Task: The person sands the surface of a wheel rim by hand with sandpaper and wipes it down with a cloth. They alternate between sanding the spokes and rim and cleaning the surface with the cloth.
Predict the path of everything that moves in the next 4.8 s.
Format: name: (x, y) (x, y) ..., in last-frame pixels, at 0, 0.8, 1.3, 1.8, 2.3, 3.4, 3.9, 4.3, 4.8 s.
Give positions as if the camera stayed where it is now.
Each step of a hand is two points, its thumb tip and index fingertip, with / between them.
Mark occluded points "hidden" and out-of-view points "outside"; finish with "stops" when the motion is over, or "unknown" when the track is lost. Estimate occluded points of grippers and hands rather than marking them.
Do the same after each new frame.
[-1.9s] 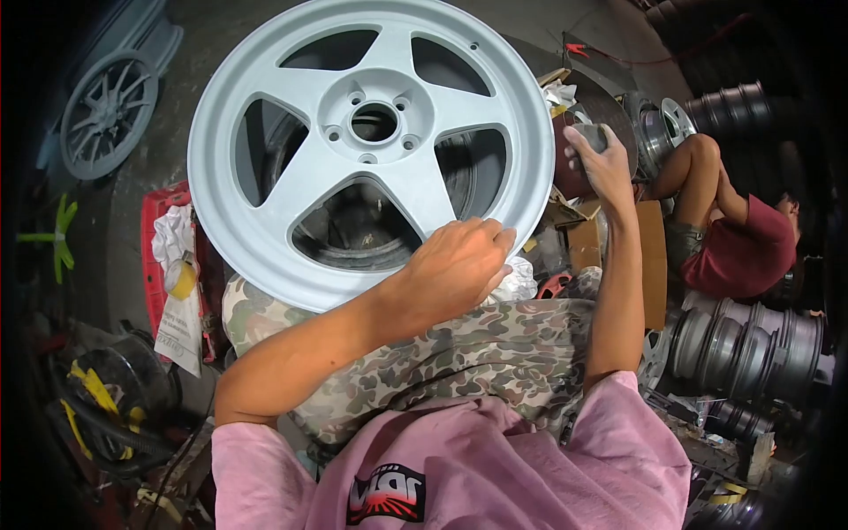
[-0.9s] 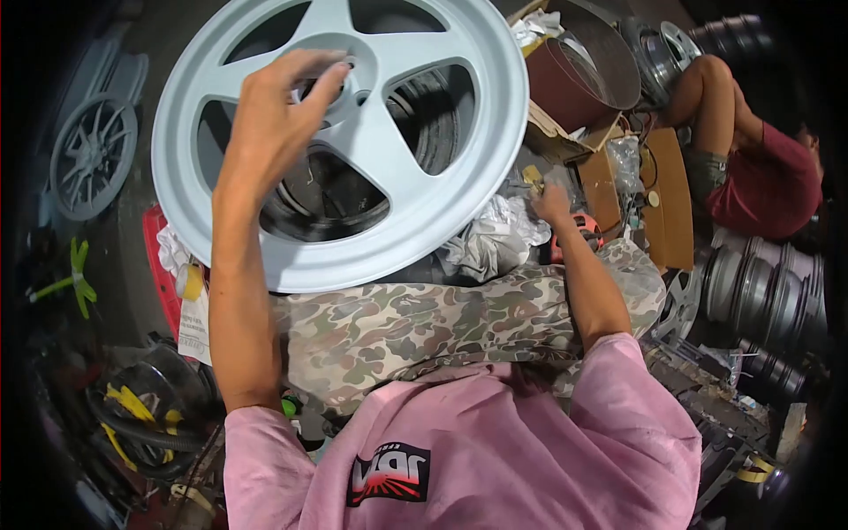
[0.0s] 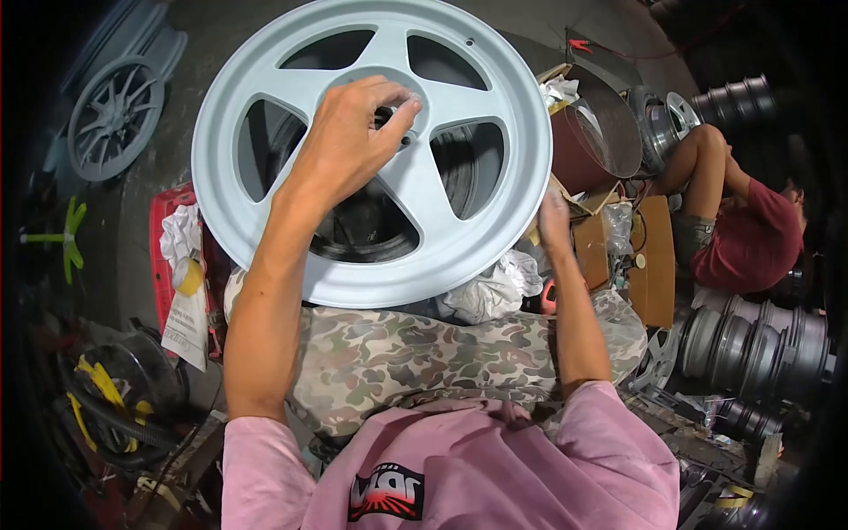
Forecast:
grey sandpaper piece: hidden (554, 148) (550, 165) (549, 141) (548, 169) (551, 147) (552, 163) (555, 156) (560, 147)
left hand: (413, 105)/(408, 101) (428, 114)/(414, 109) (423, 112)/(410, 110) (432, 123)/(422, 118) (422, 120)/(412, 118) (430, 133)/(420, 126) (426, 132)/(416, 127) (431, 135)/(419, 129) (434, 144)/(423, 139)
right hand: (540, 189)/(530, 197) (546, 170)/(550, 141) (543, 181)/(550, 156) (542, 163)/(551, 137) (545, 180)/(550, 157) (553, 163)/(554, 143) (555, 175)/(558, 156) (554, 173)/(556, 149) (559, 166)/(556, 140)

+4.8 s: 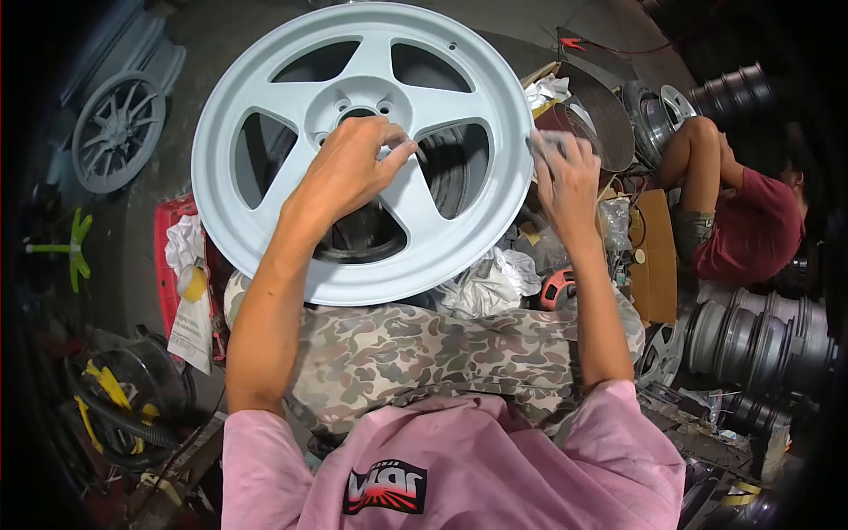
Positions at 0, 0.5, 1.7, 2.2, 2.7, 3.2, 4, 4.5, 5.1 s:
grey sandpaper piece: (539, 142) (534, 134) (548, 222) (548, 232) (570, 204) (541, 159) (538, 144) (537, 162) (554, 212)
left hand: (410, 146)/(402, 142) (402, 143)/(395, 140) (431, 164)/(424, 155) (522, 144)/(531, 114) (512, 264)/(508, 244) (472, 281)/(476, 258) (454, 316)/(459, 287) (449, 314)/(454, 288) (458, 308)/(466, 273)
right hand: (540, 160)/(536, 135) (531, 148)/(529, 129) (548, 234)/(542, 218) (554, 237)/(541, 232) (556, 208)/(555, 190) (535, 169)/(535, 151) (539, 165)/(536, 147) (533, 170)/(534, 150) (529, 231)/(532, 220)

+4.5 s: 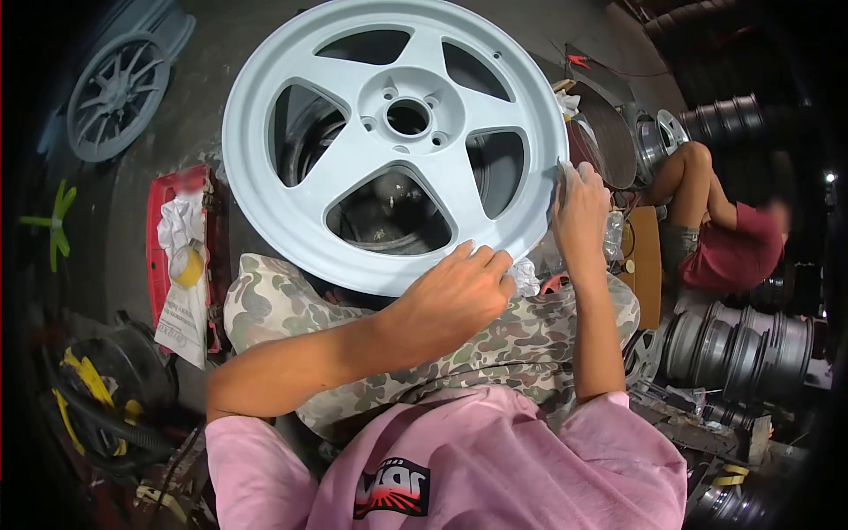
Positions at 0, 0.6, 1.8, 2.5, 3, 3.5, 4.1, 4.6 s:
grey sandpaper piece: (564, 174) (583, 220) (575, 172) (582, 167) (578, 149) (579, 130) (590, 236) (559, 236)
left hand: (488, 308)/(494, 283) (502, 301)/(510, 269) (498, 295)/(505, 269) (498, 298)/(496, 276) (499, 295)/(499, 277) (500, 289)/(501, 266) (504, 290)/(506, 250) (476, 320)/(462, 288)
right hand: (560, 181)/(563, 162) (562, 235)/(562, 225) (575, 153)/(567, 149) (565, 157)/(572, 162) (568, 147)/(577, 150) (564, 130)/(573, 131) (599, 222)/(604, 197) (559, 267)/(546, 220)

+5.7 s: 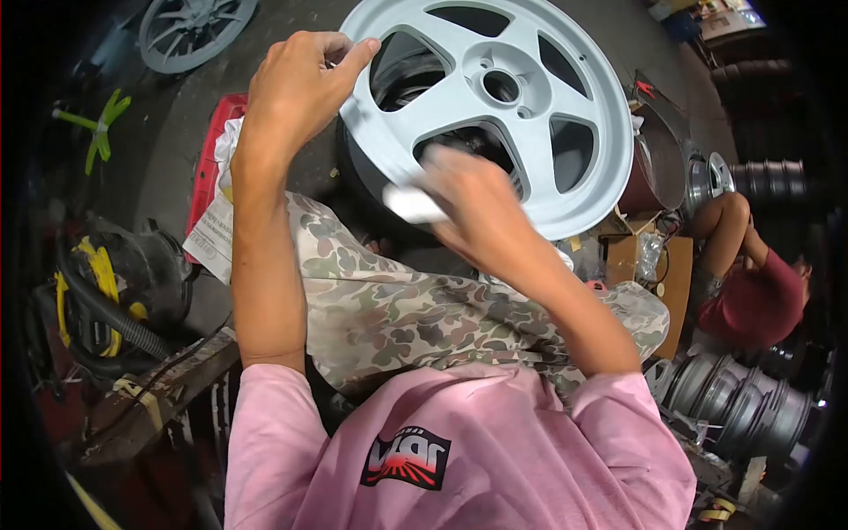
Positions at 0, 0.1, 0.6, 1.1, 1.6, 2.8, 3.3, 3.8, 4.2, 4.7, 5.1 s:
grey sandpaper piece: (413, 203) (504, 250) (619, 95) (354, 61) (335, 96) (625, 174) (605, 73) (589, 43) outside (608, 204) (636, 221)
left hand: (373, 46)/(342, 54) (364, 45)/(333, 55) (368, 56)/(351, 62) (325, 24)/(306, 43) (294, 23)/(283, 43) (370, 39)/(345, 33) (359, 19)/(342, 40) (363, 14)/(347, 34) (355, 15)/(343, 34) (351, 25)/(332, 26) (499, 119)/(485, 108)
right hand: (446, 211)/(412, 178) (529, 258)/(496, 226) (624, 100)/(624, 98) (365, 74)/(350, 60) (373, 113)/(326, 106) (634, 188)/(619, 179) (611, 88)/(607, 76) (584, 51)/(588, 49) (429, 10)/outside (609, 216)/(607, 208) (638, 221)/(632, 218)

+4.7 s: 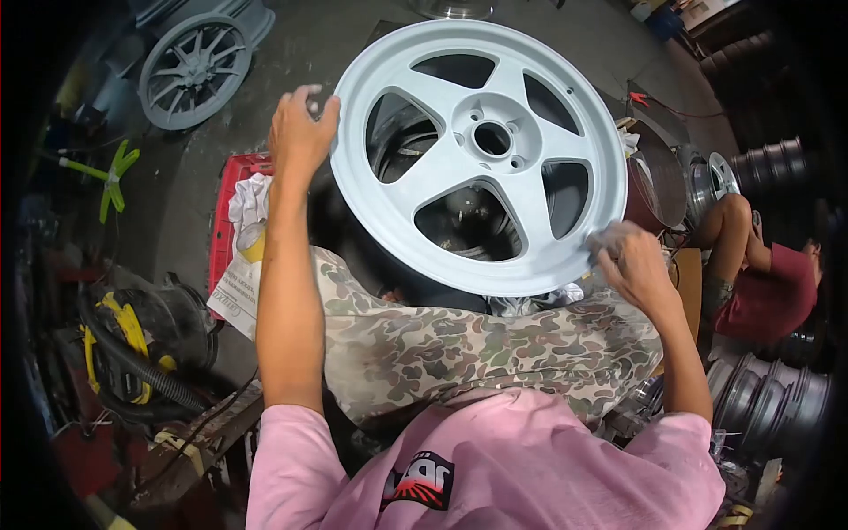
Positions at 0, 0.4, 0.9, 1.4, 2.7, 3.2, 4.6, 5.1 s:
grey sandpaper piece: (600, 242) (628, 257) (625, 281) (622, 288) (613, 293) (613, 294) (533, 144) (537, 137)
left hand: (338, 95)/(321, 95) (488, 174)/(475, 164) (482, 160)/(481, 113) (515, 98)/(499, 91) (516, 212)/(530, 167) (496, 253)/(478, 200) (372, 75)/(349, 80) (368, 76)/(347, 79)
right hand: (602, 254)/(600, 247) (629, 258)/(625, 254) (626, 282)/(625, 284) (627, 289)/(623, 290) (617, 301)/(617, 300) (616, 296)/(616, 300) (534, 160)/(533, 139) (538, 159)/(540, 136)

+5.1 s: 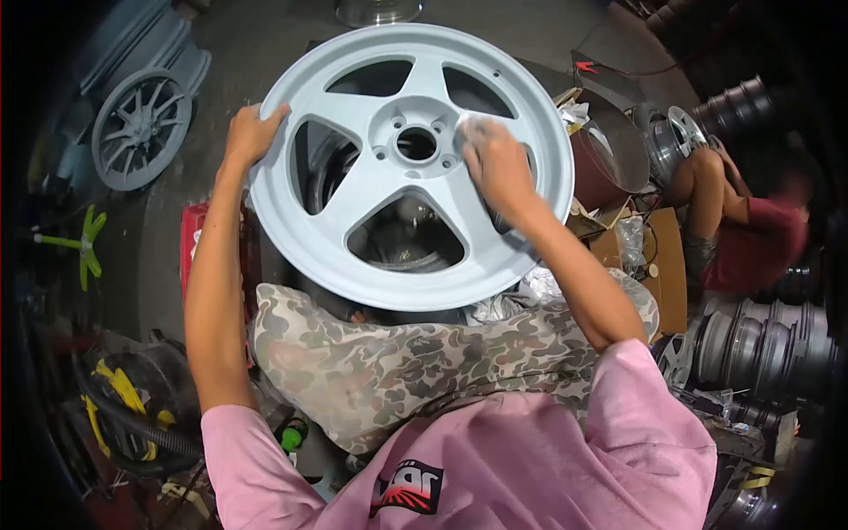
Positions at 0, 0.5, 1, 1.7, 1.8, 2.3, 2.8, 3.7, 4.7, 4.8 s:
grey sandpaper piece: (466, 130) (521, 130) (447, 55) (440, 72) (436, 63) (403, 89) (433, 57) (320, 103) (341, 176) (326, 223)
right hand: (471, 152)/(470, 128) (519, 140)/(522, 129) (447, 61)/(451, 59) (435, 76)/(441, 74) (429, 69)/(438, 70) (408, 107)/(407, 98) (432, 62)/(434, 60) (332, 113)/(318, 107) (370, 209)/(336, 190) (352, 253)/(318, 243)

